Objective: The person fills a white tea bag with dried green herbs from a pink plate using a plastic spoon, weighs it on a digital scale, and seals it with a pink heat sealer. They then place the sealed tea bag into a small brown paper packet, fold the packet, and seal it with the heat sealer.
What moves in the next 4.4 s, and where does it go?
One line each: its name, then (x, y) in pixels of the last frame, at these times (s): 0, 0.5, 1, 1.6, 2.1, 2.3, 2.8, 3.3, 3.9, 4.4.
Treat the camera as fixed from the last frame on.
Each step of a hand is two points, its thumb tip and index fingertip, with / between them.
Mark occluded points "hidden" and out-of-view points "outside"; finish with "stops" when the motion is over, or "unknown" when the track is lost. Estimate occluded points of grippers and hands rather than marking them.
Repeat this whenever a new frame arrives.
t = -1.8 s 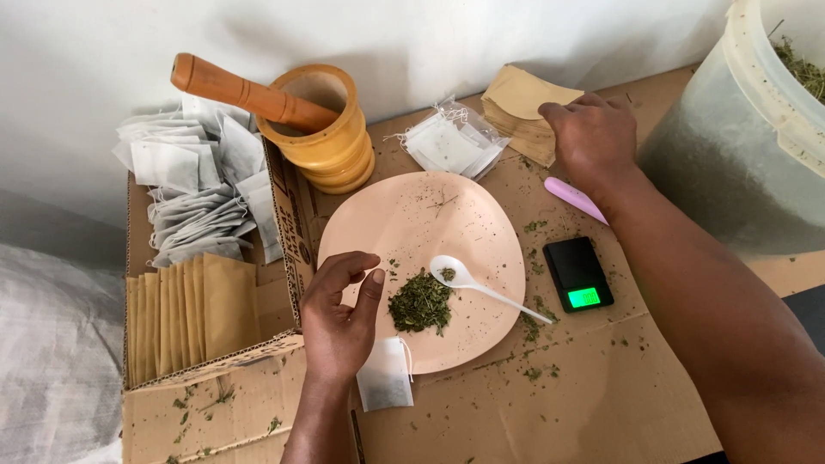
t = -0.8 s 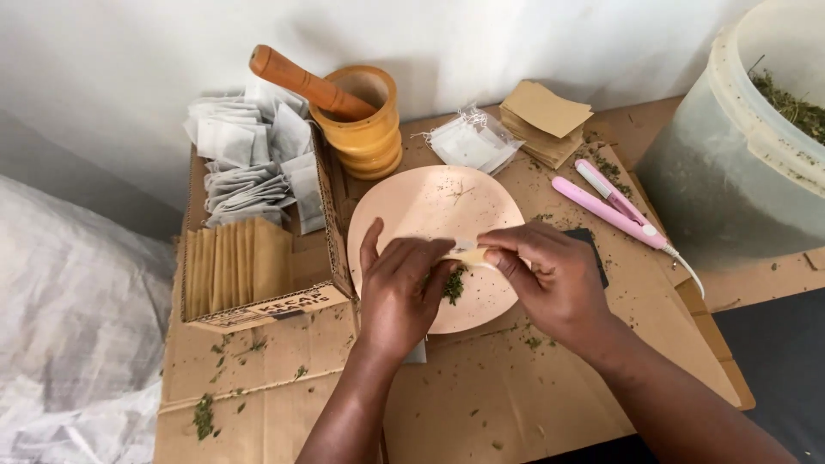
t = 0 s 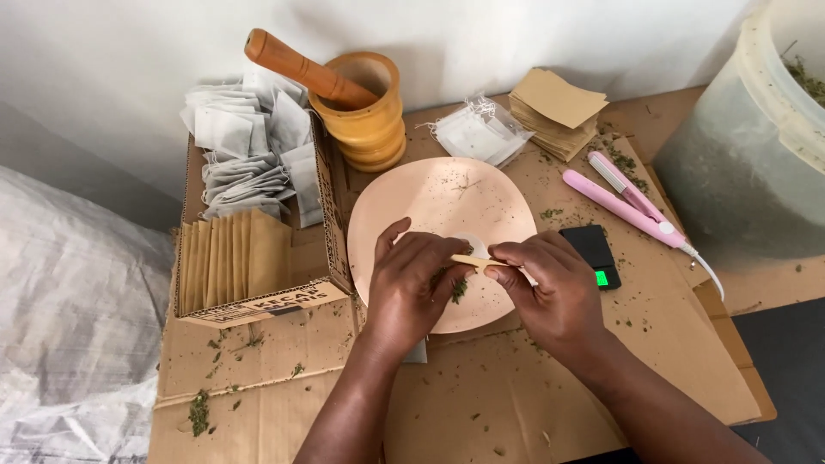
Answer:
brown paper packet: (478, 262) (475, 261) (457, 232) (450, 217) (436, 217) (443, 217) (449, 245) (460, 254) stops
left hand: (473, 270)/(466, 247) (476, 276)/(462, 247) (473, 267)/(462, 242) (447, 273)/(454, 248) (444, 268)/(443, 245) (456, 273)/(454, 251) (420, 252)/(427, 246) (434, 269)/(442, 257) (436, 260)/(443, 260) (409, 254)/(426, 252)
right hand: (492, 261)/(491, 245) (487, 262)/(485, 250) (485, 261)/(483, 265) (481, 262)/(471, 277) (472, 266)/(461, 264) (468, 262)/(471, 263) (484, 264)/(481, 278) (487, 261)/(488, 273) (474, 273)/(489, 291) (472, 281)/(488, 289)

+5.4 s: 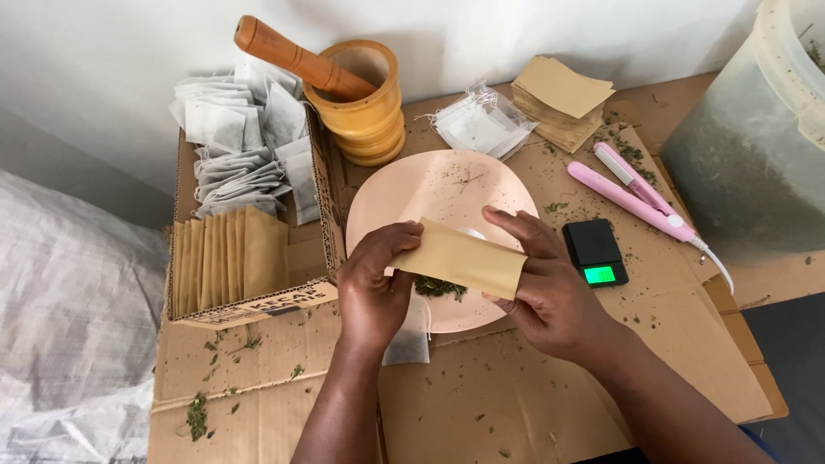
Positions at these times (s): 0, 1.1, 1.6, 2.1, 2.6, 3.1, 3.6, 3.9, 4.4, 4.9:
brown paper packet: (459, 259) (462, 278) (464, 301) (466, 300) (476, 302) (474, 296) (482, 314) (473, 319) (464, 321) (379, 329)
left hand: (419, 249)/(418, 244) (428, 297)/(452, 233) (441, 325)/(465, 247) (428, 335)/(454, 241) (437, 361)/(436, 235) (400, 278)/(414, 245) (451, 359)/(484, 259) (455, 353)/(481, 265) (444, 359)/(469, 275) (378, 367)/(380, 285)
right hand: (481, 292)/(470, 284) (481, 292)/(496, 310) (483, 320)/(488, 331) (504, 318)/(502, 329) (528, 318)/(530, 340) (531, 319)/(528, 331) (514, 334)/(522, 348) (509, 342)/(497, 348) (494, 341)/(510, 357) (514, 303)/(499, 281)

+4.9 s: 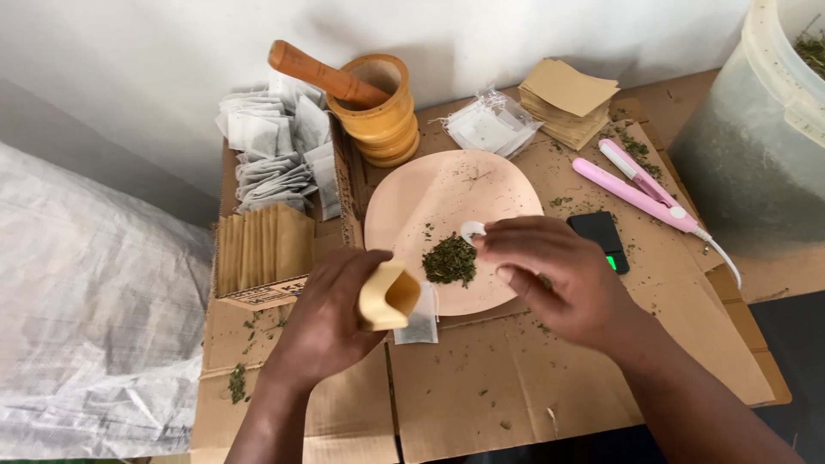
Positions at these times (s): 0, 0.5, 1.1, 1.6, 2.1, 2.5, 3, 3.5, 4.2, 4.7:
brown paper packet: (388, 296) (368, 331) (396, 315) (422, 309) (426, 308) (428, 308) (430, 307) (433, 307) stops
filled white tea bag: (418, 318) (418, 320) (460, 278) (467, 290) (470, 291) (470, 292) (474, 292) (471, 296) (465, 302) (463, 297)
left hand: (388, 329)/(387, 259) (361, 362)/(364, 296) (391, 341)/(383, 284) (412, 335)/(406, 276) (416, 335)/(409, 271) (420, 335)/(411, 270) (419, 335)/(413, 270) (422, 336)/(416, 269) (425, 334)/(419, 269) (428, 336)/(426, 270)
right hand: (496, 269)/(480, 250) (415, 303)/(409, 272) (484, 258)/(480, 255) (484, 265)/(484, 265) (483, 269)/(482, 266) (480, 272)/(481, 271) (473, 296)/(483, 274) (466, 308)/(472, 285) (473, 308)/(474, 289) (466, 311)/(472, 295)

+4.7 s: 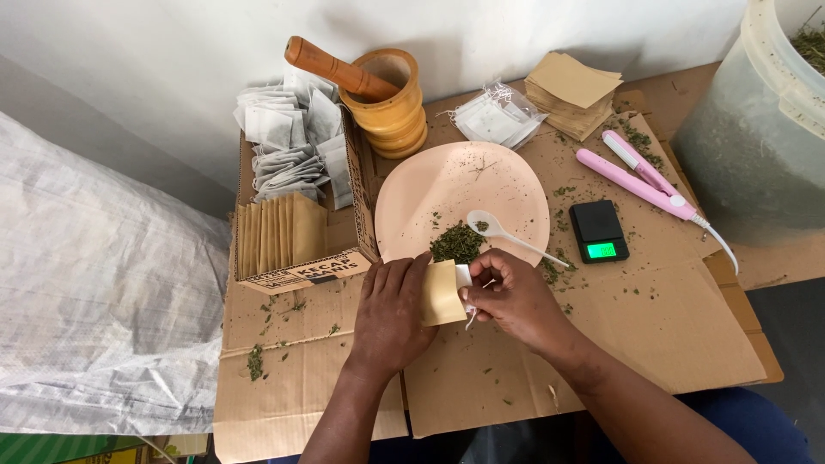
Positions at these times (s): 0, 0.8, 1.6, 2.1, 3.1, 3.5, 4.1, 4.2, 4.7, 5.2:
brown paper packet: (440, 293) (441, 307) (448, 267) (434, 292) (434, 293) (434, 292) (411, 285) (410, 286) (422, 292) (431, 295)
left hand: (429, 320)/(427, 255) (423, 343)/(453, 276) (399, 279)/(365, 219) (383, 258)/(396, 226) (363, 264)/(404, 227) (361, 266)/(405, 227) (335, 268)/(380, 229) (334, 270)/(378, 230) (349, 274)/(390, 237) (357, 285)/(402, 244)
right hand: (466, 294)/(471, 279) (469, 314)/(452, 313) (487, 295)/(471, 291) (460, 331)/(444, 312) (461, 329)/(440, 309) (465, 328)/(441, 310) (456, 337)/(447, 310) (450, 341)/(448, 316) (462, 311)/(468, 311) (469, 295)/(477, 288)

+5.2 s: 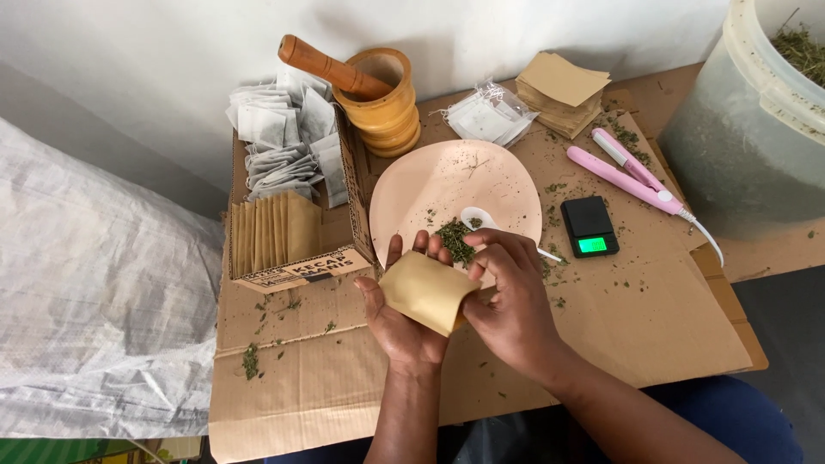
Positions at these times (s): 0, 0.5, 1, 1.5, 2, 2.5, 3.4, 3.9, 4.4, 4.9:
brown paper packet: (427, 291) (397, 284) (408, 287) (406, 283) (406, 283) (427, 261) (437, 298) (436, 301) (439, 303) (442, 296)
left hand: (353, 283)/(397, 242) (322, 276)/(362, 241) (335, 277)/(376, 240) (333, 277)/(372, 239) (343, 275)/(365, 240) (406, 281)/(371, 252) (431, 275)/(427, 266) (414, 269)/(421, 274) (418, 275)/(426, 280) (426, 283)/(429, 286)
right hand: (464, 291)/(471, 283) (459, 325)/(431, 304) (449, 322)/(444, 313) (455, 319)/(437, 307) (447, 317)/(437, 296) (470, 258)/(471, 252) (455, 272)/(448, 239) (460, 264)/(460, 238) (462, 265)/(463, 241) (463, 261)/(468, 238)

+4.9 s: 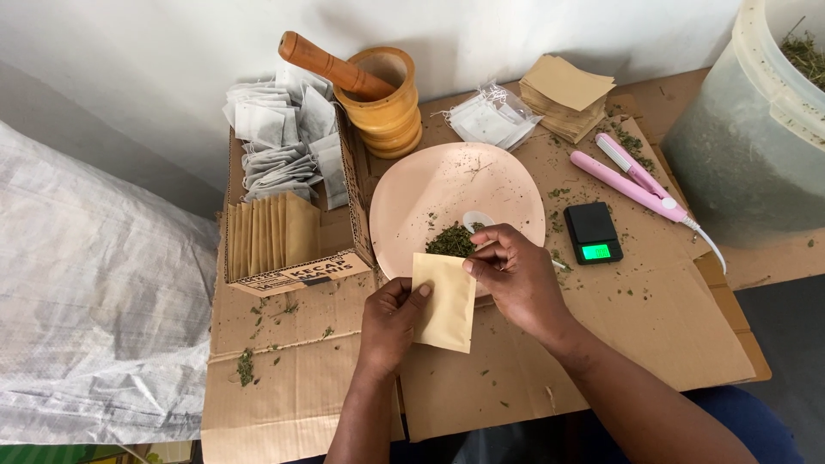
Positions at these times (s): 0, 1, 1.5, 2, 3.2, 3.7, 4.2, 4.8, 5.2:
pink heat sealer: (629, 179) (623, 172) (619, 166) (538, 209) (469, 279) stops
left hand: (427, 288)/(430, 291) (423, 293)/(430, 293) (423, 295)/(430, 293) (423, 295)/(430, 291) (427, 306)/(430, 298) stops
right hand: (466, 266)/(471, 243) (638, 200)/(643, 172) (626, 194)/(634, 162) (559, 240)/(543, 188) (481, 300)/(479, 265) stops

